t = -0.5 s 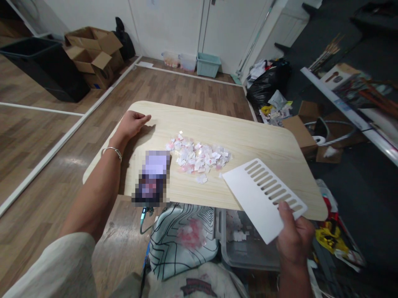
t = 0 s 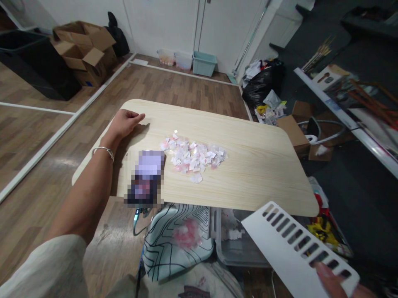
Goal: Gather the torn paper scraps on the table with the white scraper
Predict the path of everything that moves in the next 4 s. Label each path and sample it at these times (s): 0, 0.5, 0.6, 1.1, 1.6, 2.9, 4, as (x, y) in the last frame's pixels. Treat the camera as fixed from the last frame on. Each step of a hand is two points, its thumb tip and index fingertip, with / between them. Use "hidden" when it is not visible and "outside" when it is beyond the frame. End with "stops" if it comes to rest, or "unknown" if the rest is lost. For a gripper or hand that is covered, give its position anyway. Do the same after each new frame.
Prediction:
white slotted scraper: (269, 204) (280, 214) (282, 216) (241, 192) (232, 190) (216, 193) (256, 211)
small white paper scrap: (193, 179) (193, 179) (193, 179) (193, 179) (193, 179) (178, 185) (213, 190)
left hand: (146, 116)/(132, 122) (146, 172)/(154, 142) (144, 184)/(154, 146) (150, 165)/(156, 143) (154, 106)/(149, 111) (152, 113)/(150, 116) (154, 113)/(150, 116)

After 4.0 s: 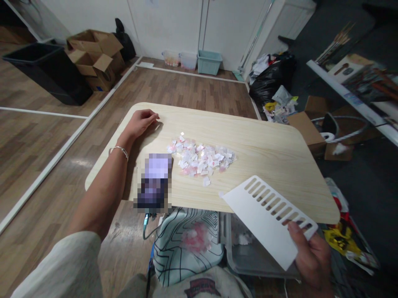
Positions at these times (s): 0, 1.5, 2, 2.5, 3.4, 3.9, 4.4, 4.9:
white slotted scraper: (269, 218) (282, 223) (281, 217) (281, 219) (282, 224) (276, 224) (263, 209) (259, 209)
left hand: (160, 116)/(157, 119) (163, 123)/(161, 128) (162, 123)/(160, 128) (168, 134)/(162, 139) (150, 159)/(152, 146) (152, 156)/(151, 152) stops
right hand: (284, 217)/(278, 223) (296, 224)/(293, 230) (297, 219)/(293, 224) unknown

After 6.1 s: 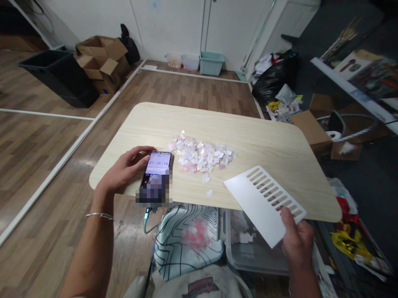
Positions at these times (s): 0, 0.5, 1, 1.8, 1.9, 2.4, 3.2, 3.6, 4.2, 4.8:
white slotted scraper: (266, 208) (267, 213) (268, 218) (265, 219) (257, 227) (261, 232) (278, 224) (285, 217) (274, 207) (278, 210)
small white paper scrap: (210, 193) (210, 193) (210, 193) (210, 193) (210, 193) (210, 193) (232, 197) (242, 198) hidden hidden
left hand: (154, 156)/(155, 150) (155, 156)/(155, 151) (155, 156)/(155, 151) (155, 156)/(155, 151) (155, 157)/(155, 151) (156, 157)/(156, 151) (156, 157)/(155, 151) (149, 154)/(147, 148) (166, 242)/(159, 261) (166, 222)/(166, 212)

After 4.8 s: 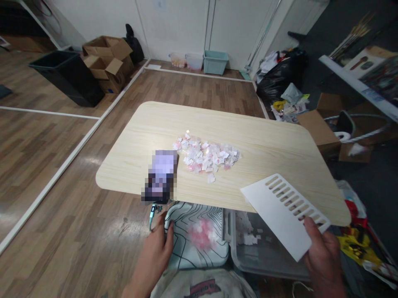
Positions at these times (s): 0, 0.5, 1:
pale cushion with black line pattern: (196, 235) (196, 225) (191, 227)
left hand: (170, 221)/(170, 212) (171, 208)/(166, 204) (172, 217)/(161, 208)

